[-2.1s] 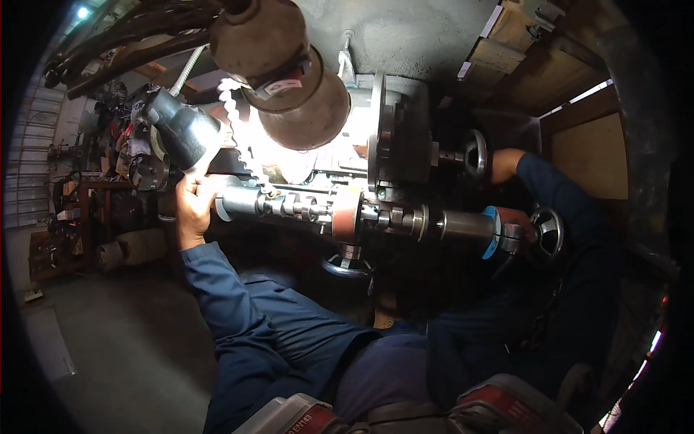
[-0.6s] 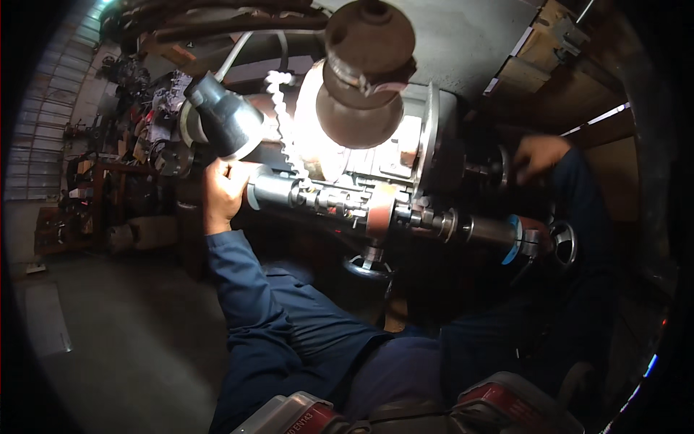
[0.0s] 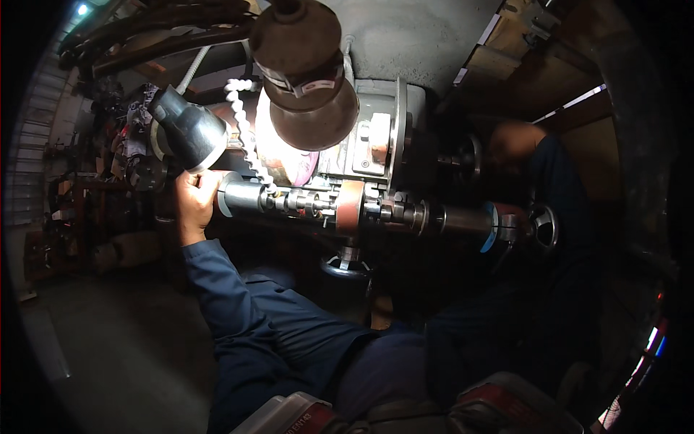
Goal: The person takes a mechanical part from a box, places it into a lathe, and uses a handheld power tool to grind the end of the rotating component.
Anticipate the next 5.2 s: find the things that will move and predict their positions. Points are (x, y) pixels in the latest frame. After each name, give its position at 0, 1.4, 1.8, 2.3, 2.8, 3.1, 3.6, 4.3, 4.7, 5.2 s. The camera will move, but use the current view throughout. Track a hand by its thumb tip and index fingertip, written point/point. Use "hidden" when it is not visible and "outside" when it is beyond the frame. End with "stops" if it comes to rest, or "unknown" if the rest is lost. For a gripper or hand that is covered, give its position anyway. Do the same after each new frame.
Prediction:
chrome feed handwheel: (346, 267) (346, 267) (346, 267) (346, 267) (346, 267) (346, 267) (348, 267) (357, 264) (368, 262) (359, 259)
left hand: (221, 165)/(231, 165) (228, 159)/(225, 160) (219, 157)/(219, 155) (280, 204)/(305, 222) (262, 202)/(292, 229) (265, 200)/(292, 221) (345, 275)/(333, 251) (359, 281)/(344, 252) (374, 274)/(343, 244) (287, 227)/(286, 223)
right hand: (501, 167)/(497, 166) (561, 224)/(563, 206) (557, 210)/(555, 200) (424, 238)/(441, 194) (424, 225)/(425, 223) (426, 227)/(425, 225) (414, 227)/(420, 226) (417, 221)/(419, 217) (417, 227)/(422, 220) (419, 227)/(418, 223)

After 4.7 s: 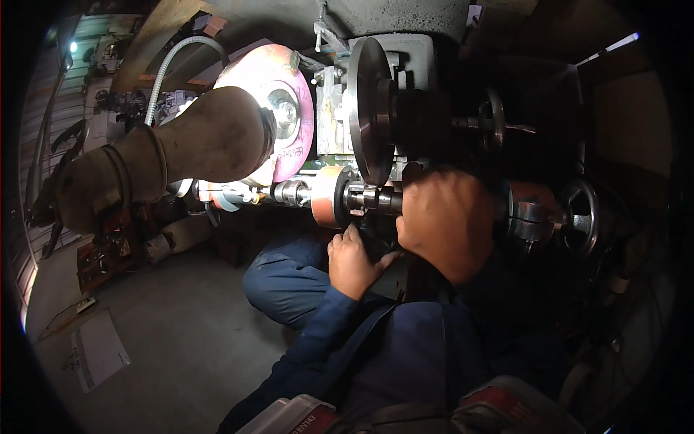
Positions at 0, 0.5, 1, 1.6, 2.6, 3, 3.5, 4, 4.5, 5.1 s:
chrome feed handwheel: (376, 245) (360, 246) (360, 246) (360, 246) (360, 246) (360, 246) (362, 247) (366, 244) (360, 248) (360, 248)
left hand: (390, 253)/(355, 224) (285, 221)/(286, 215) (261, 198)/(294, 213) (265, 198)/(283, 203) (265, 204)/(282, 203) (267, 205)/(276, 205) (353, 254)/(350, 226) (371, 258)/(372, 223) (250, 203)/(283, 218) (258, 201)/(277, 215)

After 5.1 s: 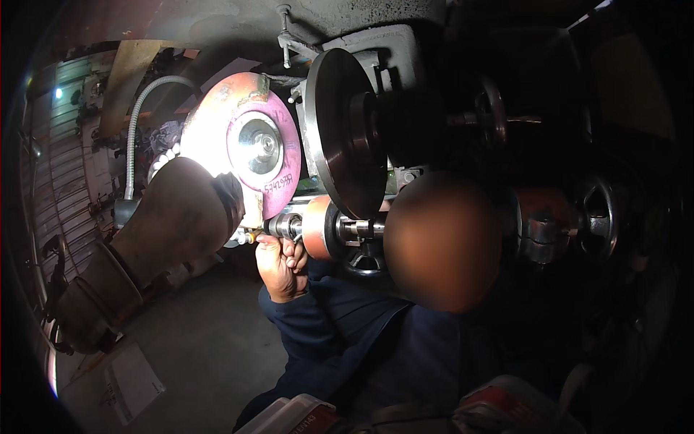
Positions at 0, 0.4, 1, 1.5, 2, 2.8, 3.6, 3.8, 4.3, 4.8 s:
camshaft and spindle assembly with orange collar: (322, 228) (325, 227) (322, 232) (321, 230) (320, 233) (342, 217) (330, 241) (344, 248) stops
dial gauge with white face: hidden hidden hidden hidden hidden hidden hidden (632, 293) (632, 293) (630, 270)
left hand: (259, 233)/(280, 243) (268, 223)/(278, 231) (261, 264)/(255, 255) (263, 289)/(261, 287) (256, 287)/(261, 285) (199, 208)/(194, 190) (210, 210)/(211, 197) (205, 209)/(214, 195) (285, 271)/(274, 265) (333, 267)/(319, 270)
right hand: (403, 220)/(407, 216) (411, 223)/(416, 222) (431, 238)/(423, 191) (419, 223)/(418, 200) (420, 229)/(415, 203) (467, 194)/(471, 169) (502, 302)/(533, 304) (570, 286)/(601, 283) (609, 263)/(623, 263) (624, 265)/(642, 256)

